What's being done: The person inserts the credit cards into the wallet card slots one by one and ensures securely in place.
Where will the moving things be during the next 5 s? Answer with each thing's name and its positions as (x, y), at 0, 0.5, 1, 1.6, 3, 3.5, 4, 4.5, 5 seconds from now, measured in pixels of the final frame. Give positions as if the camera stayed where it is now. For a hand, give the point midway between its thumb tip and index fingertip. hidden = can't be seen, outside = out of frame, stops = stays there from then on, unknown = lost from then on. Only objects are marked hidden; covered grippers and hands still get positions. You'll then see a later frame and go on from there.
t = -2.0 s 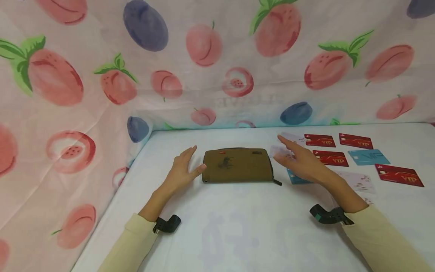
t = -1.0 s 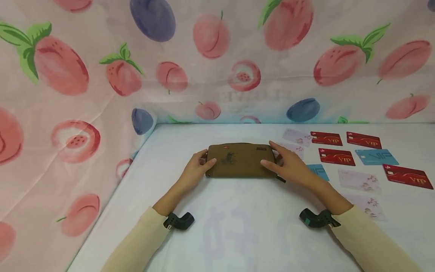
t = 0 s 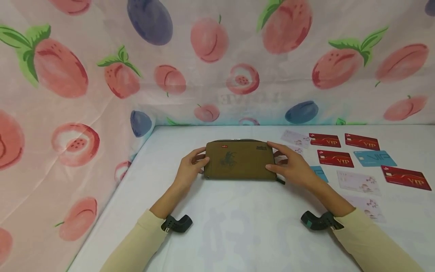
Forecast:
left hand: (209, 152) (207, 150) (207, 150) (208, 152) (208, 156) (211, 154) (215, 151) (218, 153) (221, 155)
right hand: (268, 155) (270, 149) (271, 147) (271, 146) (272, 145) (268, 151) (267, 155) (268, 156) (265, 153)

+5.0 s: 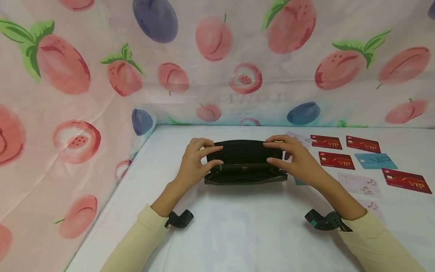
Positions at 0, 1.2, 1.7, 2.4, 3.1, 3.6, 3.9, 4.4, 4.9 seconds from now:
right hand: (267, 153) (289, 147) (318, 161) (319, 166) (315, 174) (314, 175) (315, 174) (316, 172) (320, 165)

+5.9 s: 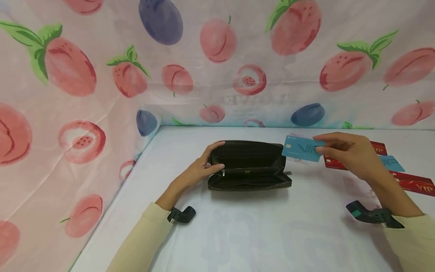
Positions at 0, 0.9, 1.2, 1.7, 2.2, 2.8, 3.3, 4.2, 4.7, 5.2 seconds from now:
blue VIP card: (303, 149) (275, 138) (264, 136) (250, 143) (245, 148) (244, 150) (242, 151) (237, 152) stops
right hand: (316, 144) (290, 135) (279, 132) (262, 138) (256, 144) (254, 146) (251, 146) (248, 146) stops

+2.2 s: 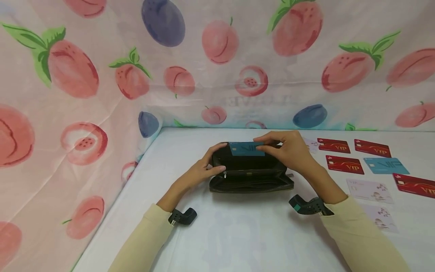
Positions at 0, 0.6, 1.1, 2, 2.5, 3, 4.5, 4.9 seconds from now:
blue VIP card: (247, 149) (246, 151) (243, 152) (239, 153) (237, 154) (236, 153) (233, 153) (232, 154)
right hand: (257, 145) (255, 147) (253, 147) (249, 147) (248, 149) (247, 148) (245, 149) (243, 149)

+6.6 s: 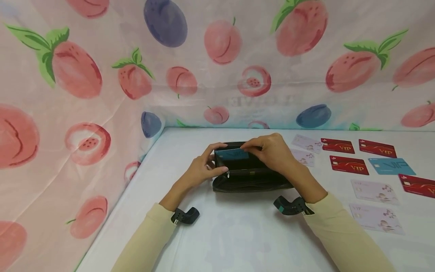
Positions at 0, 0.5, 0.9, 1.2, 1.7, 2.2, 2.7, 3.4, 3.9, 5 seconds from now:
right hand: (244, 149) (244, 151) (244, 153) (244, 154) (245, 156) (244, 158) (245, 159) (245, 158) (243, 159) (242, 160)

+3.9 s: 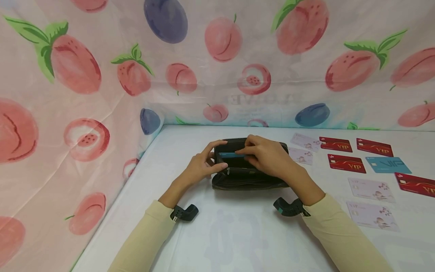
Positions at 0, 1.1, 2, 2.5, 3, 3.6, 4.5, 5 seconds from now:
pale pink floral card: (300, 156) (300, 156) (300, 156) (300, 156) (300, 156) (302, 154) (303, 153) (310, 137)
right hand: (242, 157) (241, 158) (253, 147) (301, 138) (305, 154) (305, 156) (309, 152) (321, 134)

